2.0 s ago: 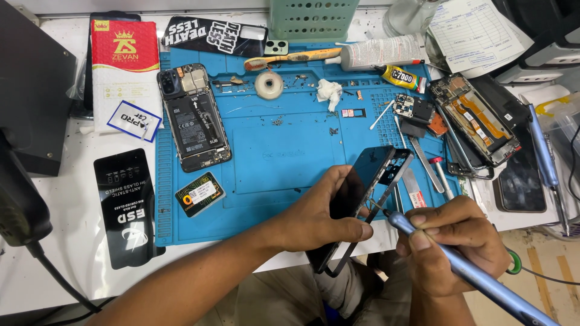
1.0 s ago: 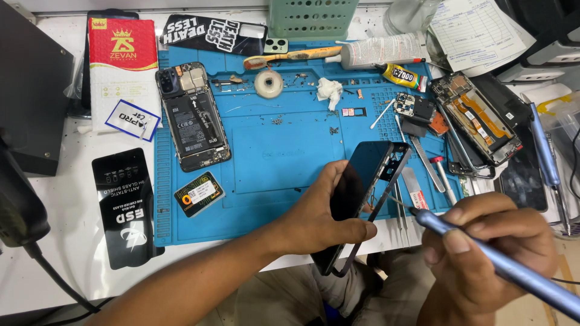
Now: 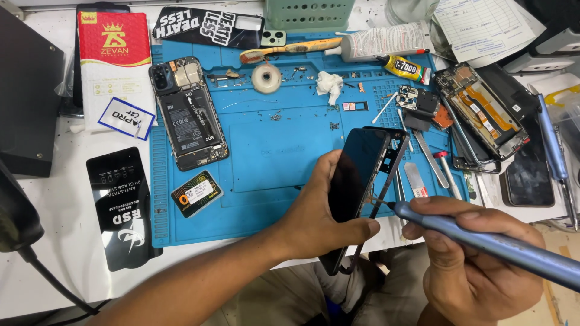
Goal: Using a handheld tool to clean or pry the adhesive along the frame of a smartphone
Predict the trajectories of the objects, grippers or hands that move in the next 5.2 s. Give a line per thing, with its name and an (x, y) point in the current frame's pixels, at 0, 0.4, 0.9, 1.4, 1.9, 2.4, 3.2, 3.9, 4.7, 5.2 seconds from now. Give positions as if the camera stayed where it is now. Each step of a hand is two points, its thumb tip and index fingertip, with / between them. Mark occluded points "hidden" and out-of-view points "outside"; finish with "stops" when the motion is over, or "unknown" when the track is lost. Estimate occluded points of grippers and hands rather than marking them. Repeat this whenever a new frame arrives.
blue pen-shaped rotary tool: (493, 245) (488, 237) (484, 235) (482, 238) (481, 241) (481, 234) (477, 229) (476, 227) (473, 211) (474, 212)
left hand: (376, 224)/(356, 157) (374, 224)/(358, 159) (374, 223)/(357, 159) (374, 222)/(357, 158) (374, 220)/(356, 159) (375, 219)/(357, 160) (374, 216)/(357, 162) (373, 215)/(355, 159) (368, 211)/(352, 173) (368, 211)/(355, 169)
right hand: (438, 226)/(471, 226) (431, 223)/(462, 218) (429, 223)/(460, 216) (425, 227)/(455, 220) (421, 228)/(449, 220) (424, 224)/(454, 214) (422, 219)/(450, 211) (424, 218)/(451, 210) (426, 208)/(452, 200) (425, 207)/(453, 200)

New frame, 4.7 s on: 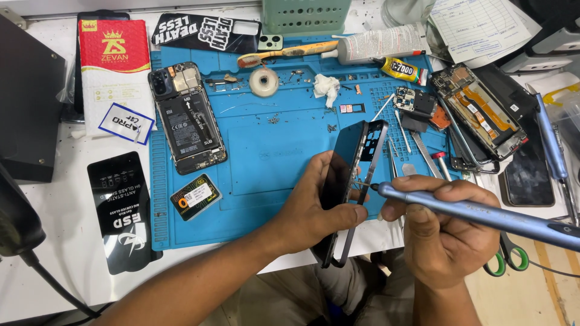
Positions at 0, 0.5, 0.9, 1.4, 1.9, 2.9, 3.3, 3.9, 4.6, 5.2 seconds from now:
left hand: (364, 212)/(349, 174) (363, 212)/(351, 170) (363, 210)/(349, 172) (363, 210)/(351, 166) (363, 213)/(349, 169) (365, 212)/(349, 161) (365, 212)/(351, 168) stops
right hand: (421, 208)/(446, 200) (419, 207)/(447, 200) (419, 210)/(445, 203) (422, 204)/(448, 196) (430, 206)/(458, 197) (425, 206)/(452, 199) (423, 206)/(451, 198) (420, 204)/(446, 197) (418, 204)/(442, 198) (428, 206)/(457, 201)

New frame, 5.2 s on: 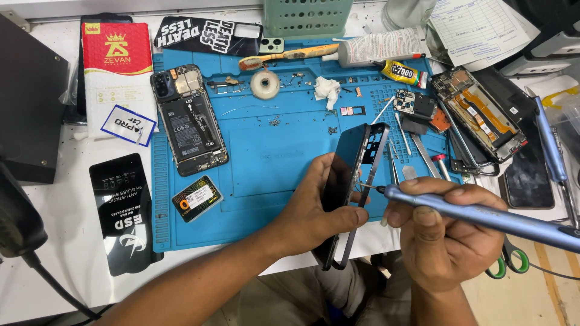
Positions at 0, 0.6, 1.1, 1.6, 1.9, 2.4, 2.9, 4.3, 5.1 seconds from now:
blue pen-shaped rotary tool: (473, 214) (468, 210) (469, 211) (470, 211) (474, 211) (469, 207) (471, 210) (464, 210) (464, 203)
right hand: (428, 208)/(456, 203) (422, 206)/(447, 200) (422, 208)/(447, 202) (426, 208)/(452, 201) (428, 207)/(455, 201) (423, 203)/(447, 198) (423, 208)/(449, 202) (417, 205)/(441, 200) (417, 200)/(439, 191)

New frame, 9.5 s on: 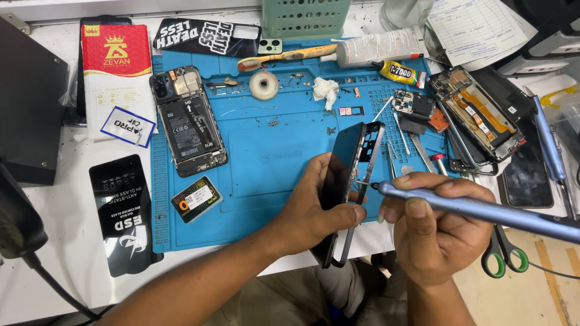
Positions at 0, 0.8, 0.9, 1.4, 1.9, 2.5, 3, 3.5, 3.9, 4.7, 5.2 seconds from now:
right hand: (418, 199)/(444, 197) (422, 203)/(450, 200) (428, 206)/(457, 203) (419, 208)/(445, 203) (418, 202)/(446, 200) (416, 202)/(446, 201) (418, 203)/(448, 200) (417, 205)/(445, 204) stops

